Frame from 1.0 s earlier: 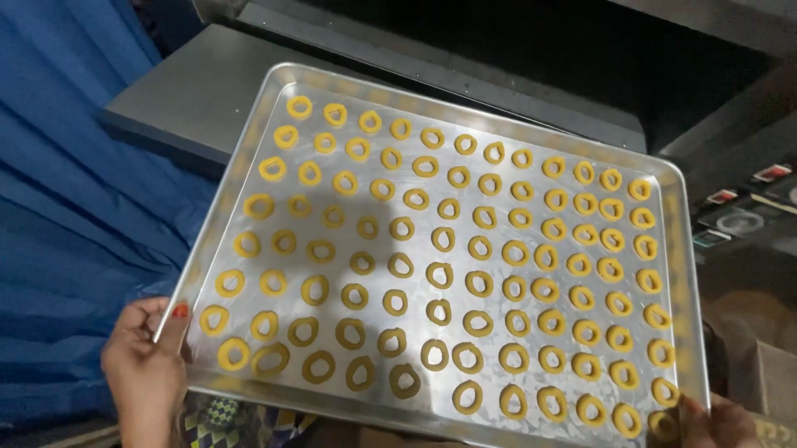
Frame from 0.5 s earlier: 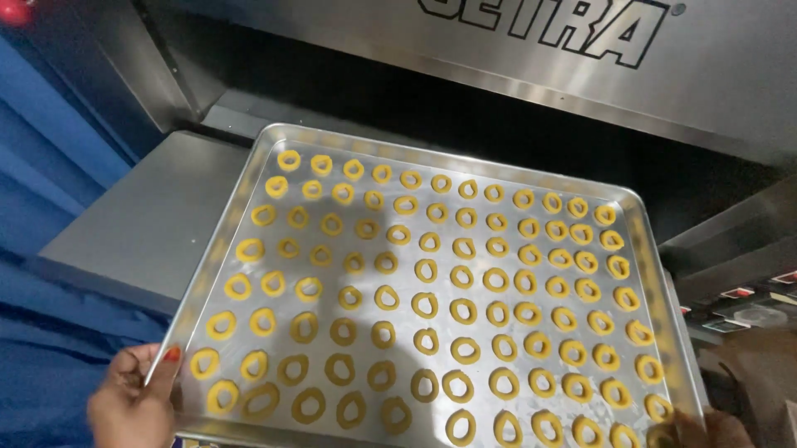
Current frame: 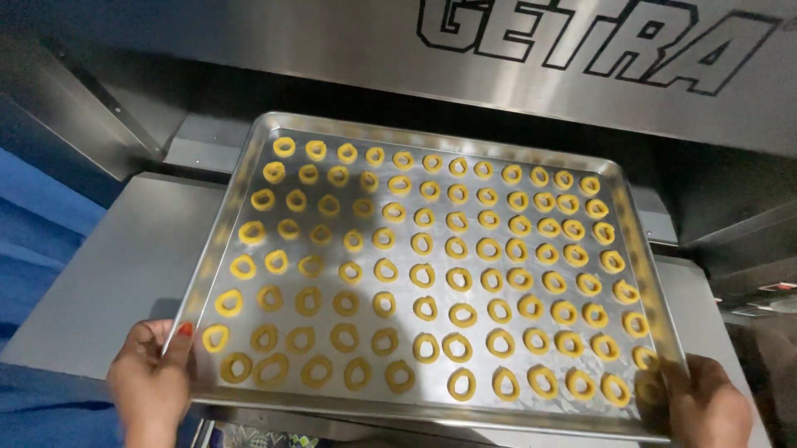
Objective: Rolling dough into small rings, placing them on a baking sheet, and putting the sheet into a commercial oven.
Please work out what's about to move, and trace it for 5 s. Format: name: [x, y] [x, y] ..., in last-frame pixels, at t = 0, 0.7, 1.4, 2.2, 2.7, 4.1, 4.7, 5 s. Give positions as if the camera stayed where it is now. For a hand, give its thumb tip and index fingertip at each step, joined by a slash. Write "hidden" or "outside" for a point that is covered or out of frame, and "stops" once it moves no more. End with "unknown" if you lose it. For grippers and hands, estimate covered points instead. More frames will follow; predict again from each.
metal baking sheet with yellow dough rings: [436, 259] [435, 268] [436, 293] [434, 241] [427, 222] [450, 316] [450, 316] hidden
steel oven door with window and black handle: [118, 280] [118, 280] [118, 280] [118, 280] [118, 280] outside outside outside
left hand: [184, 331]/[178, 329] [193, 330]/[183, 319] [222, 421]/[187, 348] [279, 294]/[263, 304] [278, 269]/[268, 262] outside unknown
right hand: [670, 359]/[682, 365] [669, 358]/[679, 355] [659, 444]/[674, 414] [609, 337]/[630, 326] [636, 323]/[633, 306] outside unknown

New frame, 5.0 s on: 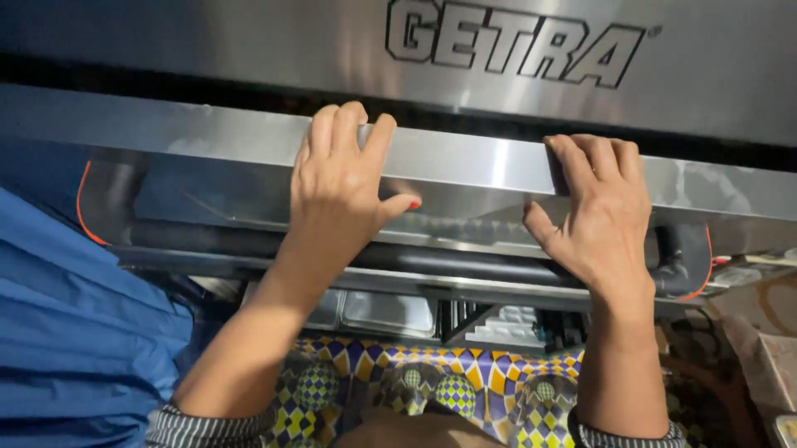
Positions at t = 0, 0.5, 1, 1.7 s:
steel oven door with window and black handle: [405, 218] [390, 187] [394, 180] [396, 164]
left hand: [423, 205]/[382, 135] [396, 177]/[358, 198] [377, 133]/[356, 164] [399, 86]/[370, 113]
right hand: [530, 201]/[549, 143] [491, 136]/[512, 78] [457, 166]/[477, 157] [471, 129]/[493, 119]

